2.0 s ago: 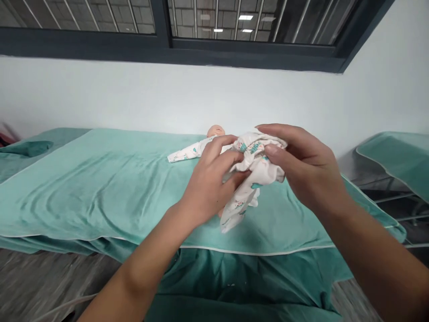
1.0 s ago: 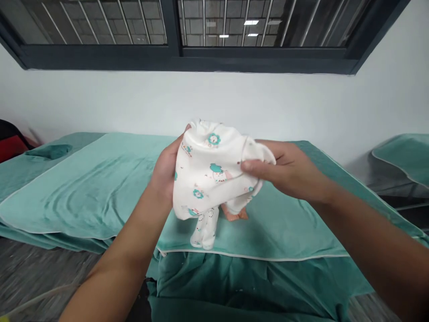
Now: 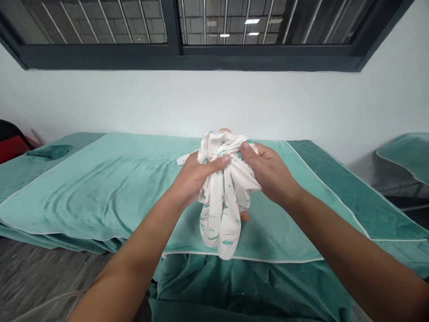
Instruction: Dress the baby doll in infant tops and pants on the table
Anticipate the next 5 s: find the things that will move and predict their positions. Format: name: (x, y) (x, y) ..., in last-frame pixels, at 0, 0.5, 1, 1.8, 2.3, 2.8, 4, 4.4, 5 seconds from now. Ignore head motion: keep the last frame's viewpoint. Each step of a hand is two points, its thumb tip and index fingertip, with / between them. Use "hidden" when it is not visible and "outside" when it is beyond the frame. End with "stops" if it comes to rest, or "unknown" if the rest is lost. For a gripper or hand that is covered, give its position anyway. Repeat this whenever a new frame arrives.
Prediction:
white printed infant pants: (225, 183) (233, 201) (223, 197) (228, 190) (228, 193) (226, 195) (240, 221) (239, 208) (242, 207)
baby doll: (225, 132) (225, 132) (225, 132) (225, 132) (225, 132) (225, 132) (225, 132) (240, 169) (236, 169)
left hand: (232, 158)/(230, 153) (239, 185)/(241, 170) (232, 171)/(235, 165) (226, 164)/(231, 163) (222, 158)/(233, 158) unknown
right hand: (239, 145)/(237, 162) (241, 140)/(235, 157) (231, 164)/(226, 172) (242, 151)/(229, 161) (235, 181)/(223, 182) (244, 155)/(252, 180) (250, 209)/(244, 205) (253, 199)/(250, 190) (257, 203)/(247, 194)

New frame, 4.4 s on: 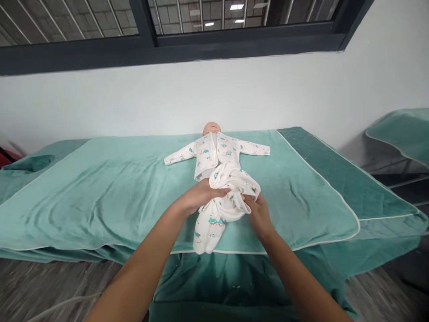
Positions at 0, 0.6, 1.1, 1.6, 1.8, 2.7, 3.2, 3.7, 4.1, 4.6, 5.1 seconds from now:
white printed infant pants: (226, 202) (228, 201) (222, 189) (214, 193) (211, 199) (215, 200) (213, 197) (208, 195) (219, 193) stops
left hand: (232, 190)/(234, 181) (232, 207)/(239, 192) (225, 180)/(225, 171) (216, 174)/(218, 169) (221, 171)/(221, 170) (217, 181)/(221, 181) (210, 172)/(214, 174) (211, 173)/(215, 174) (217, 182)/(221, 179) (210, 173)/(214, 174) (216, 180)/(219, 179)
right hand: (240, 191)/(237, 182) (242, 195)/(234, 186) (237, 192)/(236, 179) (232, 185)/(228, 174) (213, 184)/(213, 178) (212, 174)/(213, 175) (213, 177)/(212, 177) (209, 189)/(207, 183) (216, 176)/(214, 174) (213, 196)/(211, 191) (212, 182)/(212, 181)

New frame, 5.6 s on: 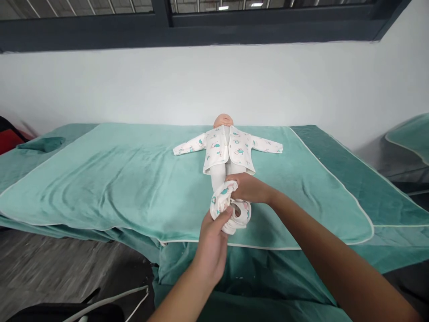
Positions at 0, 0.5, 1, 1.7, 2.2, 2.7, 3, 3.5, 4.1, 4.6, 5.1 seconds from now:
white printed infant pants: (229, 207) (222, 212) (220, 204) (216, 196) (217, 189) (217, 185) (215, 186) (216, 188) (227, 191) stops
left hand: (234, 205)/(233, 195) (219, 213)/(218, 209) (213, 206)/(213, 201) (211, 202)/(209, 194) (205, 189)/(207, 186) (206, 185)/(208, 181) (206, 189)/(207, 183) (203, 192)/(204, 181) (222, 163)/(225, 153) (180, 148)/(180, 154) (181, 163)/(179, 159)
right hand: (229, 195)/(230, 194) (225, 196)/(228, 198) (227, 198)/(226, 197) (221, 193)/(224, 196) (226, 187)/(224, 188) (225, 182)/(226, 185) (226, 184)/(225, 184) (220, 190)/(223, 188) (231, 160)/(231, 160) (283, 156)/(284, 160) (280, 166)/(282, 164)

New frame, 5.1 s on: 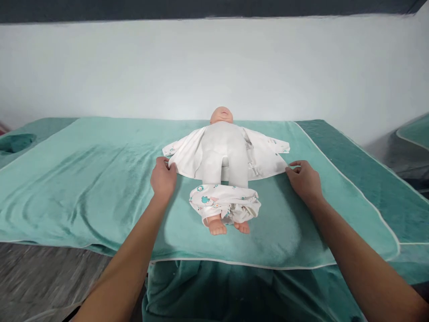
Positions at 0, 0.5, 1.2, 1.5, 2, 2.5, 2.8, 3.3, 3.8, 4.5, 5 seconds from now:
white printed infant pants: (225, 202) (225, 202) (225, 202) (225, 202) (225, 211) (225, 220) (224, 206) (225, 202) (228, 204) (225, 195) (224, 186)
left hand: (171, 165)/(169, 161) (192, 178)/(199, 178) (193, 177)/(198, 179) (197, 178)/(200, 178) (203, 201)/(203, 203) (203, 220)/(198, 214) (201, 193)/(195, 194) (205, 184)/(198, 184) (213, 189)/(212, 184) (207, 180)/(204, 181) (208, 155)/(202, 159)
right hand: (287, 168)/(289, 166) (275, 174)/(273, 175) (267, 177)/(265, 179) (266, 179)/(264, 181) (248, 203)/(250, 199) (249, 210)/(252, 209) (249, 197)/(250, 198) (244, 198)/(254, 199) (234, 186)/(237, 183) (243, 179)/(247, 180) (240, 154)/(243, 159)

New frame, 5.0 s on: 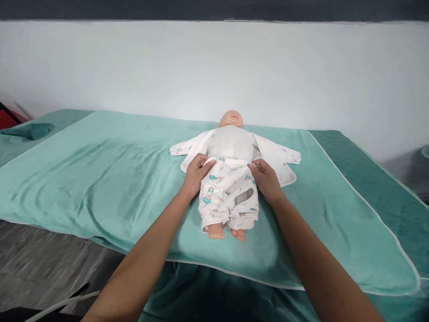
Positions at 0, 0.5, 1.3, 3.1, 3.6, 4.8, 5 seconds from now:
left hand: (215, 160)/(208, 164) (202, 158)/(198, 164) (212, 168)/(210, 155) unknown
right hand: (248, 162)/(251, 167) (244, 184)/(248, 181) (252, 163)/(252, 165) (248, 155)/(250, 161) (248, 162)/(249, 159) (238, 164)/(236, 156) (241, 164)/(238, 160)

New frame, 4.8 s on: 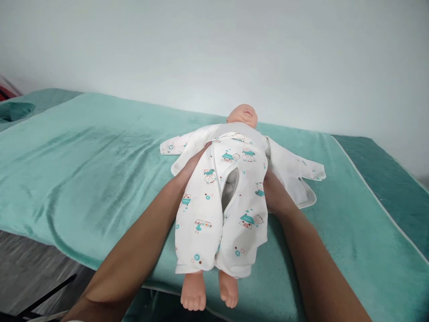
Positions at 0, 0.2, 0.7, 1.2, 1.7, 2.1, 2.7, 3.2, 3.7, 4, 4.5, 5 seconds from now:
white printed infant pants: (223, 201) (224, 201) (228, 201) (229, 204) (227, 205) (225, 203) (224, 202) (223, 205) (228, 201) (231, 204) (232, 200) (231, 200)
left hand: (213, 141)/(222, 148) (212, 140)/(221, 147) (213, 144)/(223, 151) (217, 164)/(220, 154) (222, 155)/(222, 149) (215, 154)/(214, 155) (208, 148)/(208, 142) (219, 139)/(220, 140) (217, 131)/(215, 135) (223, 136)/(222, 136) (224, 121)/(220, 125) (228, 124)/(222, 128)
right hand: (242, 176)/(241, 164) (246, 176)/(242, 169) (250, 172)/(248, 163) (254, 170)/(250, 166) (255, 170)/(250, 164) (257, 165)/(258, 160) (263, 159)/(265, 157) (255, 158)/(259, 156) (257, 149)/(261, 151) (262, 145)/(265, 149) (260, 138)/(265, 140) (253, 133)/(258, 140)

